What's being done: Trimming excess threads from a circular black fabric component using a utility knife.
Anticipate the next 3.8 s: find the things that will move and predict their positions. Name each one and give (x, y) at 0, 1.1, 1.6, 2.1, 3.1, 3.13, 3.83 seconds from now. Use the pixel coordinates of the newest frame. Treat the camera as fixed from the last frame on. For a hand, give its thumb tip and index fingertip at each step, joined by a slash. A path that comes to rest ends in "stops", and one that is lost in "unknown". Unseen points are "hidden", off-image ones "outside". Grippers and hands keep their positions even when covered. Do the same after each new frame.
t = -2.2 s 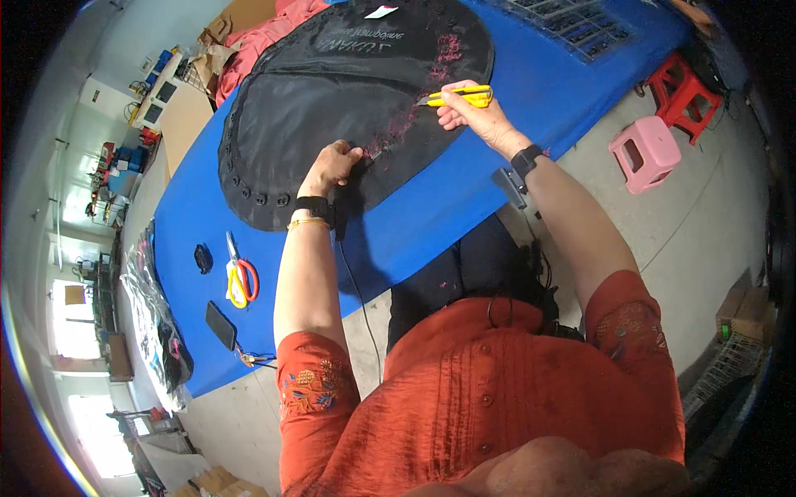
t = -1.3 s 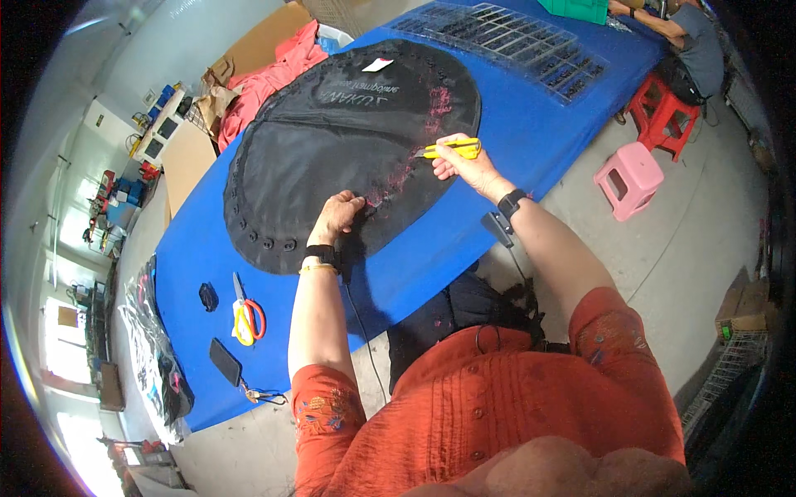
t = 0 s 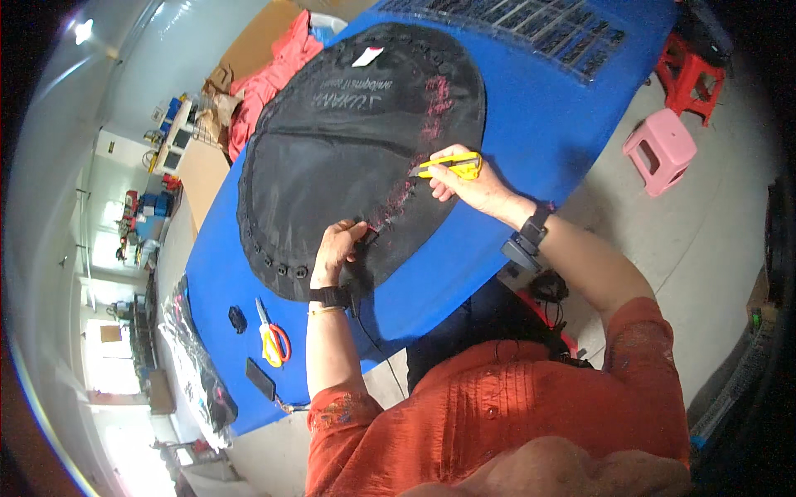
yellow utility knife: (449, 166) (430, 201) (406, 226) (405, 223) (406, 227) (407, 227) (411, 232)
left hand: (363, 224)/(363, 236) (370, 235)/(365, 241) stops
right hand: (432, 167)/(432, 163) (420, 209)/(419, 190) (397, 232)/(390, 215) (397, 230)/(392, 213) (396, 237)/(388, 217) (397, 237)/(389, 218) (402, 241)/(395, 224)

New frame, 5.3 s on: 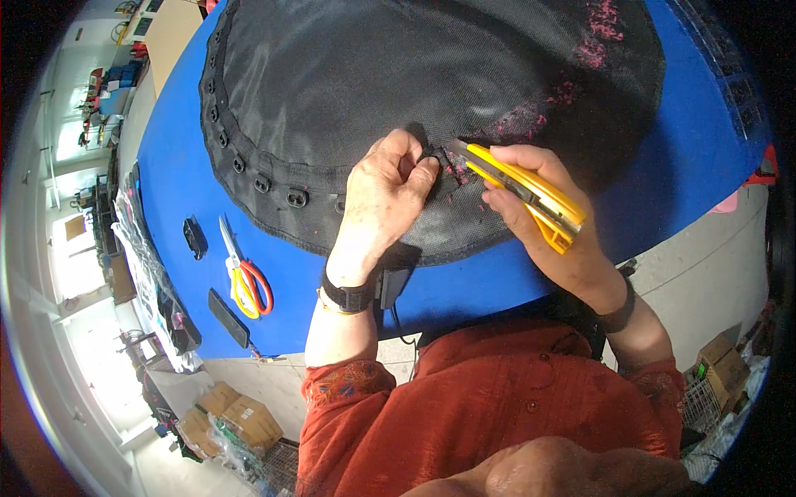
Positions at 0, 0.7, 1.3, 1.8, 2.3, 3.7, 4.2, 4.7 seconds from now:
yellow utility knife: (525, 190) (518, 195) (533, 217) (534, 214) (545, 194) (526, 195) (516, 191) (531, 220)
left hand: (427, 160)/(414, 167) (428, 167)/(413, 169) (442, 168)/(415, 166) (437, 170)/(413, 163) (439, 175)/(421, 164) (433, 166)/(417, 168) (429, 166)/(415, 167) (426, 165)/(414, 159)
right hand: (497, 199)/(500, 160) (493, 200)/(494, 162) (512, 229)/(510, 191) (516, 223)/(512, 186) (526, 201)/(522, 170) (499, 204)/(502, 168) (493, 200)/(494, 163) (513, 230)/(507, 194)

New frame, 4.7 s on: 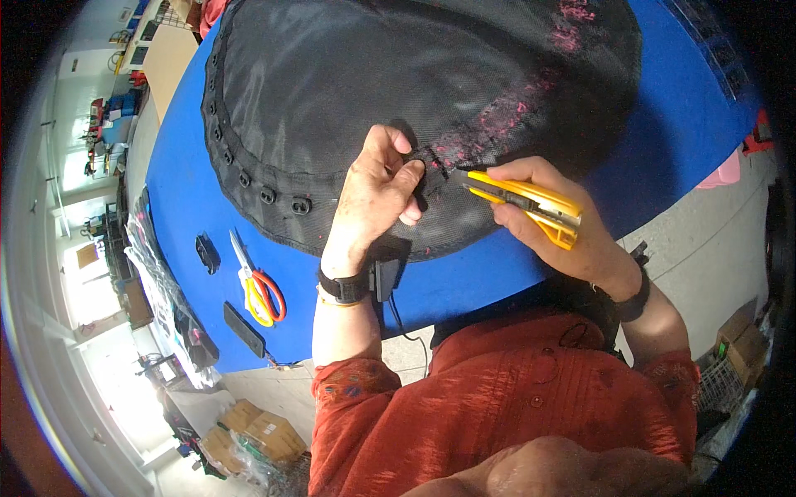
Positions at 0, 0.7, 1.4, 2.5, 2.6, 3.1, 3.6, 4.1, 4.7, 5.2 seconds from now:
yellow utility knife: (524, 203) (522, 200) (510, 181) (495, 175) (496, 176) (506, 193) (515, 200) (512, 199) (517, 178) (463, 196)
small black webbing piece: (424, 165) (427, 168) (424, 167) (423, 167) (423, 167) (428, 168) (419, 169) (389, 171) (383, 159) (394, 163)
left hand: (420, 163)/(409, 158) (445, 189)/(412, 163) (416, 179)/(408, 187) unknown
right hand: (507, 215)/(497, 180) (507, 208)/(498, 175) (489, 191)/(486, 158) (475, 186)/(472, 152) (477, 189)/(472, 155) (488, 205)/(485, 172) (497, 209)/(492, 178) (502, 203)/(493, 170) (496, 195)/(511, 137) (467, 231)/(453, 157)

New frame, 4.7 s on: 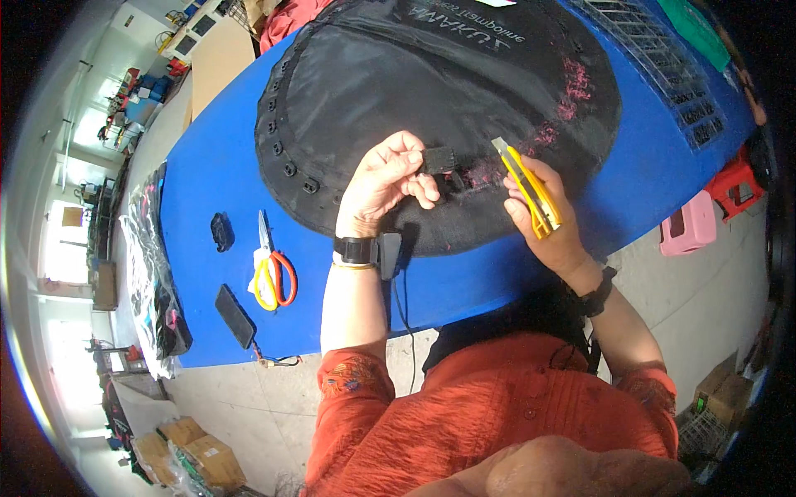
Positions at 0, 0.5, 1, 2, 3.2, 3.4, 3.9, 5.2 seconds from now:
yellow utility knife: (527, 188) (488, 199) (474, 211) hidden (462, 199) (457, 203) (441, 196) (503, 200)
small black webbing piece: (437, 160) (443, 165) (467, 177) (565, 222) hidden hidden hidden hidden
left hand: (414, 153)/(421, 154) (429, 158)/(431, 153) (458, 170)/(457, 164) (555, 215)/(554, 214) (459, 240)/(435, 232) (456, 241)/(431, 231) (443, 230)/(420, 230) (460, 211)/(446, 203)
right hand: (509, 206)/(524, 163) (482, 237)/(484, 171) (497, 207)/(502, 188) (582, 229)/(582, 236) (522, 276)/(515, 272) (522, 272)/(515, 266) (506, 263)/(504, 266) (513, 209)/(500, 213)

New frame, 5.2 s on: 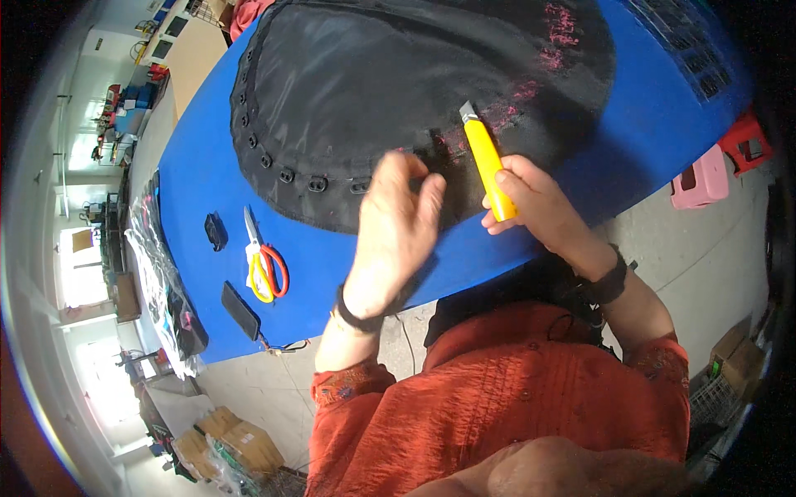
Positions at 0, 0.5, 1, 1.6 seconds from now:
yellow utility knife: (488, 165) (500, 161) (503, 160) (517, 154)
left hand: (437, 184)/(420, 178) (439, 145)/(428, 147) (341, 123)/(339, 135) (445, 143)/(434, 146)
right hand: (498, 175)/(486, 180) (494, 189)/(496, 187) (517, 164)/(491, 171) (525, 162)/(513, 165)

